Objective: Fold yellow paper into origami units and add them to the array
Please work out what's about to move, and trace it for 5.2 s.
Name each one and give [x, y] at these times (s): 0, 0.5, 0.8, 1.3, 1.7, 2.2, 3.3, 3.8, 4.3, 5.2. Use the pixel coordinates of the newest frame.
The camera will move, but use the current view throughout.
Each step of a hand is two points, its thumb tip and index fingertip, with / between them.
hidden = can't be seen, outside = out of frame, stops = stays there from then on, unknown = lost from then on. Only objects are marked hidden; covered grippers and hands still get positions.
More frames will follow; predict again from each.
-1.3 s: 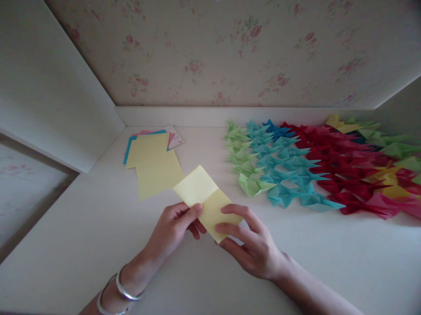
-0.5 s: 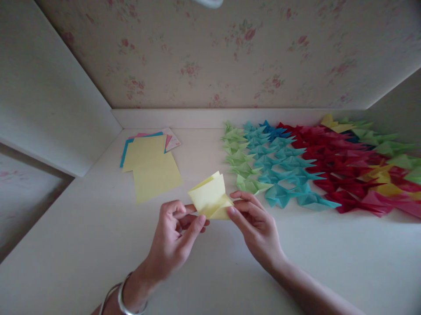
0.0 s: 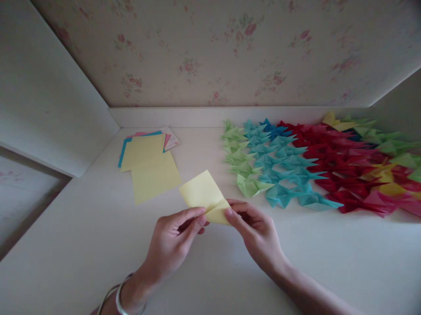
folded yellow origami paper: [206, 199] [207, 199] [207, 199] [207, 203] [205, 208] [206, 208] [196, 199] [202, 205] [212, 208] [203, 194]
left hand: [204, 220]/[208, 212] [206, 217]/[196, 192] [207, 214]/[187, 186] [209, 219]/[207, 218] [213, 222]/[214, 233] [213, 221]/[214, 236] [204, 212]/[208, 224] [209, 216]/[210, 230] [208, 217]/[211, 230] [193, 215]/[199, 204]
right hand: [227, 210]/[225, 216] [227, 211]/[231, 211] [226, 209]/[232, 207] [226, 209]/[231, 208] [224, 211]/[230, 211] [223, 208]/[229, 210] [225, 208]/[230, 198] [236, 198]/[233, 193] [226, 207]/[227, 200] [224, 212]/[225, 198]

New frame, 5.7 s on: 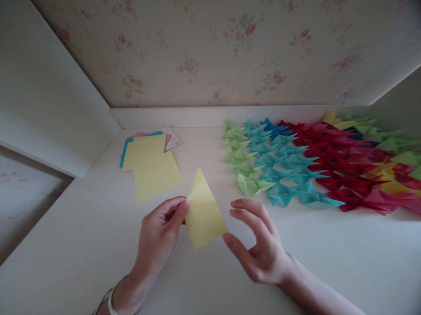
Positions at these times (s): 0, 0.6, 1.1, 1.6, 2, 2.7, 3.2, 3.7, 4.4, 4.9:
folded yellow origami paper: [204, 213] [212, 200] [214, 200] [214, 204] [214, 204] [214, 203] [214, 203] [213, 208] [218, 212] [225, 235]
left hand: [190, 204]/[191, 201] [204, 216]/[207, 209] [208, 217]/[206, 204] [208, 217]/[207, 215] [203, 213]/[203, 199] [208, 216]/[197, 192] [209, 216]/[214, 219] [210, 219]/[211, 225] [211, 218]/[213, 234] [215, 228]/[207, 246]
right hand: [227, 234]/[227, 214] [229, 217]/[224, 221] [227, 209]/[224, 214] [227, 209]/[229, 206] [227, 209]/[227, 209] [226, 208]/[229, 202] [226, 209]/[225, 202] [222, 213]/[220, 204] [222, 213]/[217, 218] [217, 224]/[217, 219]

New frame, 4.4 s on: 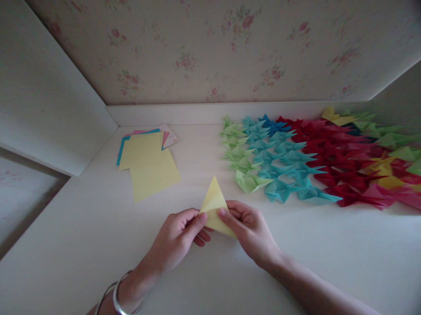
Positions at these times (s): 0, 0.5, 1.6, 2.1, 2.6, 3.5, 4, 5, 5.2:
folded yellow origami paper: [215, 209] [222, 232] [212, 210] [208, 203] [208, 204] [211, 218] [207, 210] stops
left hand: [208, 215]/[210, 231] [212, 225]/[204, 243] [206, 213]/[204, 230] [206, 215]/[206, 225] [207, 216]/[206, 226] [219, 240]/[214, 248] [213, 226]/[212, 239] [217, 229]/[217, 239] [216, 224]/[215, 242]
right hand: [219, 209]/[214, 215] [214, 221]/[214, 216] [216, 214]/[213, 209] [217, 215]/[215, 205] [218, 212]/[215, 209] [223, 210]/[224, 208] [211, 230]/[207, 227] [219, 209]/[219, 225] [219, 207]/[221, 226]

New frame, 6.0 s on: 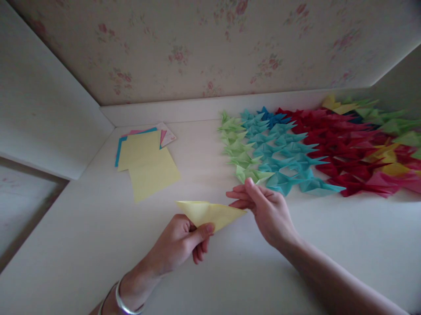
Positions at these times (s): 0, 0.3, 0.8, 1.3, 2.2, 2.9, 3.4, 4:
folded yellow origami paper: [210, 214] [206, 207] [204, 195] [218, 215] [214, 221] [215, 226] [220, 219] [221, 224]
left hand: [217, 225]/[207, 252] [213, 215]/[206, 243] [200, 202]/[200, 214] [208, 209]/[207, 213] [219, 230]/[215, 214] [216, 229]/[212, 215] [227, 246]/[215, 219] [209, 213]/[207, 207]
right hand: [244, 180]/[231, 193] [225, 204]/[217, 216] [231, 197]/[218, 189] [223, 205]/[214, 213] [216, 219]/[208, 204] [220, 219]/[213, 203] [218, 222]/[216, 197] [216, 223]/[218, 209]

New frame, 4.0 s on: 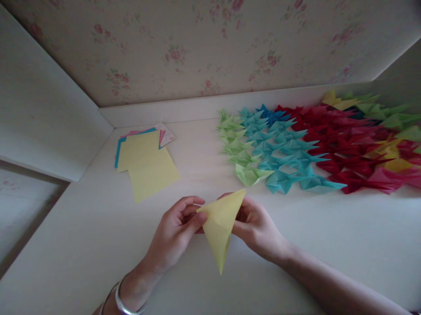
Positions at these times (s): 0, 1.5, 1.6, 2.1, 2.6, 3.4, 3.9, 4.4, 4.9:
folded yellow origami paper: [220, 223] [230, 232] [229, 230] [235, 238] [223, 229] [212, 227] [206, 236] [202, 240] [206, 218]
left hand: [208, 212]/[206, 206] [209, 209]/[215, 210] [208, 209]/[216, 210] [213, 218]/[221, 214] [207, 210]/[212, 209] [205, 206]/[205, 212] [204, 206]/[203, 216] [204, 206]/[207, 209] [198, 230]/[201, 198]
right hand: [215, 223]/[217, 208] [226, 215]/[234, 190] [227, 214]/[235, 191] [232, 215]/[230, 198] [226, 219]/[225, 192] [214, 213]/[212, 215] [219, 212]/[213, 217] [221, 231]/[210, 224] [229, 210]/[218, 209]

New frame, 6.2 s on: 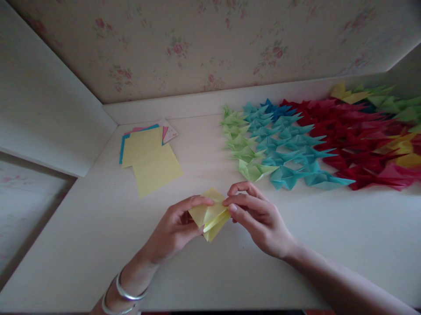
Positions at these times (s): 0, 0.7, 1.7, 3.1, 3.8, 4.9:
folded yellow origami paper: [210, 214] [210, 212] [213, 216] [215, 224] [218, 237] [214, 235]
left hand: [212, 226]/[215, 205] [210, 221]/[219, 211] [207, 204]/[214, 206] [212, 208]/[214, 198] [211, 206]/[213, 209] [213, 207]/[207, 226]
right hand: [231, 208]/[221, 209] [226, 221]/[220, 218] [223, 207]/[219, 216] [216, 209]/[216, 215] [214, 211]/[217, 208] [216, 217]/[210, 210]

